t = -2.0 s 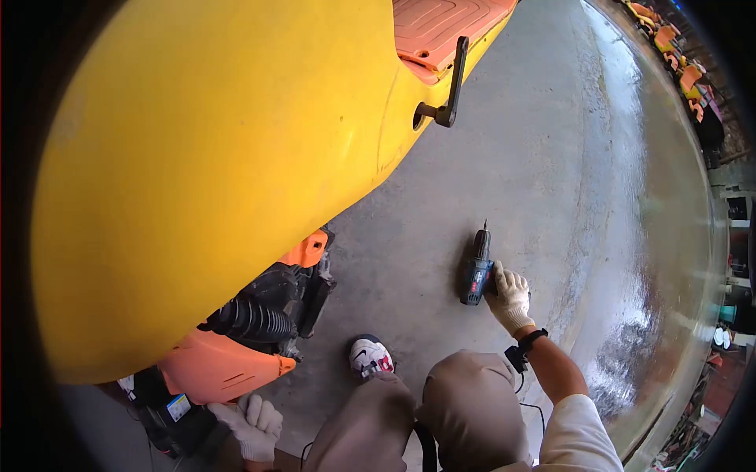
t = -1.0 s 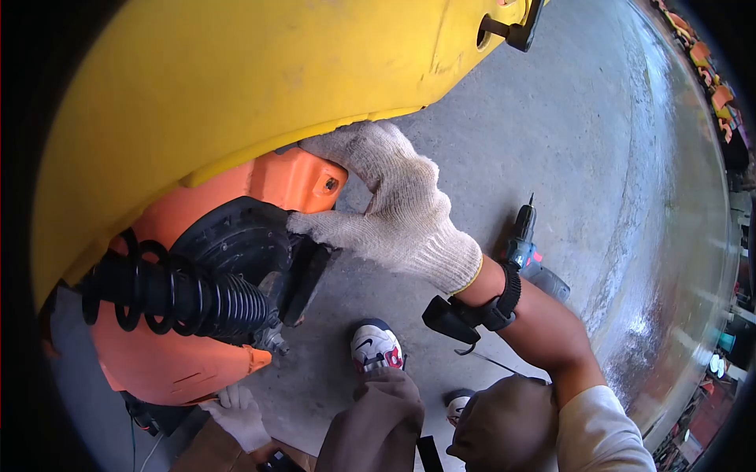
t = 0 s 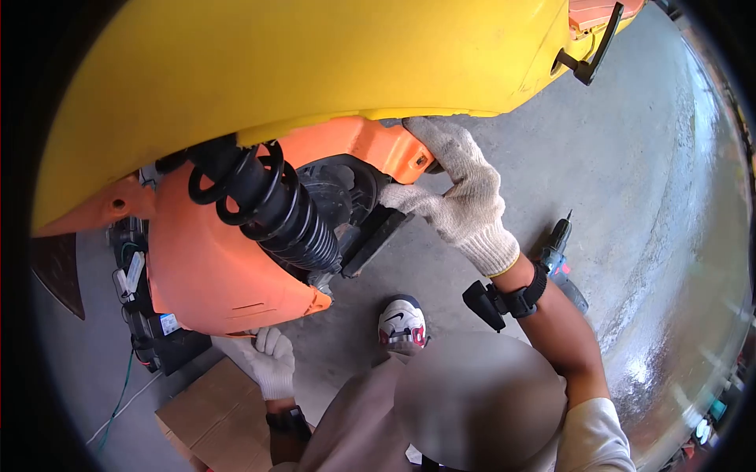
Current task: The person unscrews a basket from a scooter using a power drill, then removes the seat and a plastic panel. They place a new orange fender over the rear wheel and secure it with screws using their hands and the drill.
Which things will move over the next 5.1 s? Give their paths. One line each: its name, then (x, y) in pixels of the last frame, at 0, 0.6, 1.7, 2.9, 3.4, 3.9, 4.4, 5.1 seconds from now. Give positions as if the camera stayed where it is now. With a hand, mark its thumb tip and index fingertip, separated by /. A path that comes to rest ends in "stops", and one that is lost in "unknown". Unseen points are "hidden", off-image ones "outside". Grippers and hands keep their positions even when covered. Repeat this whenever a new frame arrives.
left hand: (229, 329)/(252, 333) (268, 337)/(294, 342) (456, 291)/(456, 298) (395, 163)/(403, 194) (397, 164)/(403, 194) (395, 163)/(400, 195) (388, 161)/(398, 208) (397, 157)/(402, 198)
right hand: (382, 205)/(410, 122) outside/(685, 443) (454, 322)/(448, 286) (438, 167)/(429, 151) (440, 186)/(436, 166) (433, 194)/(435, 157) (445, 190)/(440, 172) (434, 172)/(432, 157)

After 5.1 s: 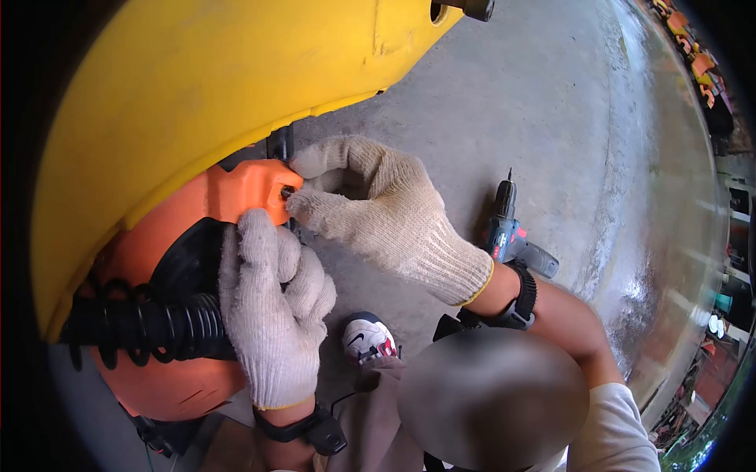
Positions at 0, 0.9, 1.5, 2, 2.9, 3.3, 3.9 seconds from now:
blue cordless drill: (503, 234) (503, 234) (503, 234) (503, 234) (554, 243) (470, 274) (458, 270)
orange plastic fender: (148, 372) (137, 379) (137, 378) (134, 375) stops
left hand: (246, 208)/(272, 251) (264, 213)/(276, 246) stops
right hand: (304, 201)/(305, 179) (310, 216)/(302, 181) (303, 216)/(310, 177) (456, 192)/(455, 170) (513, 290)/(505, 248) (437, 319)/(421, 289) (423, 307)/(420, 287)

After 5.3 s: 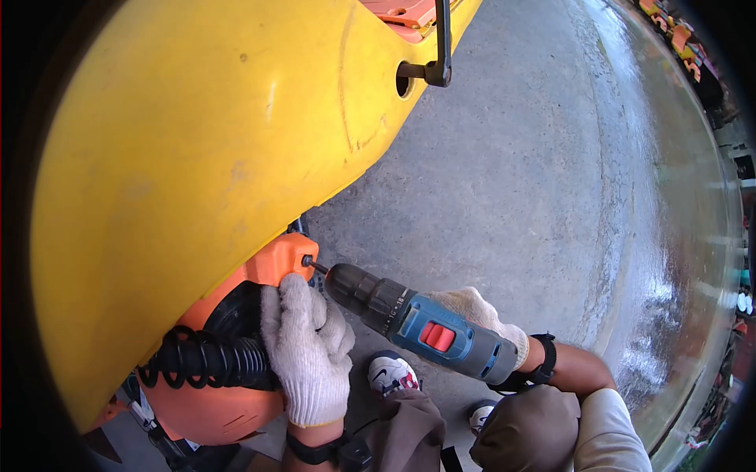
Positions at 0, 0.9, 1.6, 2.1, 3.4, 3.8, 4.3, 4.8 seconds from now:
blue cordless drill: (428, 327) (455, 330) (468, 318) (468, 320) (466, 368) stops
orange plastic fender: (189, 401) (185, 402) (184, 393) (180, 378) (195, 401) (195, 401) (195, 401) (187, 395)
left hand: (289, 272)/(306, 305) (328, 343)/(312, 301) (291, 414)/(308, 413) (263, 414)/(278, 432) (380, 415)/(384, 404) (388, 432)/(397, 416) (348, 422)/(344, 392) (266, 426)/(280, 425)
right hand: (422, 349)/(408, 315) (469, 319)/(448, 291) (490, 320)/(476, 289) (488, 321)/(478, 291) (507, 416)/(490, 394) (399, 450)/(390, 419) (393, 430)/(393, 421) (595, 466)/(603, 456)

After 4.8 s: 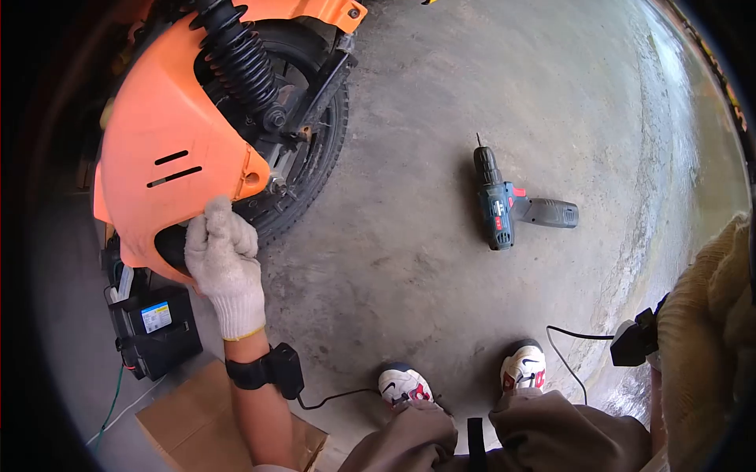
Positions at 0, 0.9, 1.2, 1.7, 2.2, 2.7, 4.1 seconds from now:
left hand: (211, 204)/(229, 219) (211, 201)/(224, 219) (212, 201)/(224, 204) (220, 199)/(235, 214) (237, 193)/(232, 190) (242, 190)/(238, 185) (236, 182)/(251, 192)
right hand: (726, 300)/(739, 236) (500, 125)/(469, 101) (341, 183)/(335, 188) (264, 169)/(270, 169) (267, 171)/(272, 168) (273, 164)/(281, 161) (265, 166)/(269, 167)

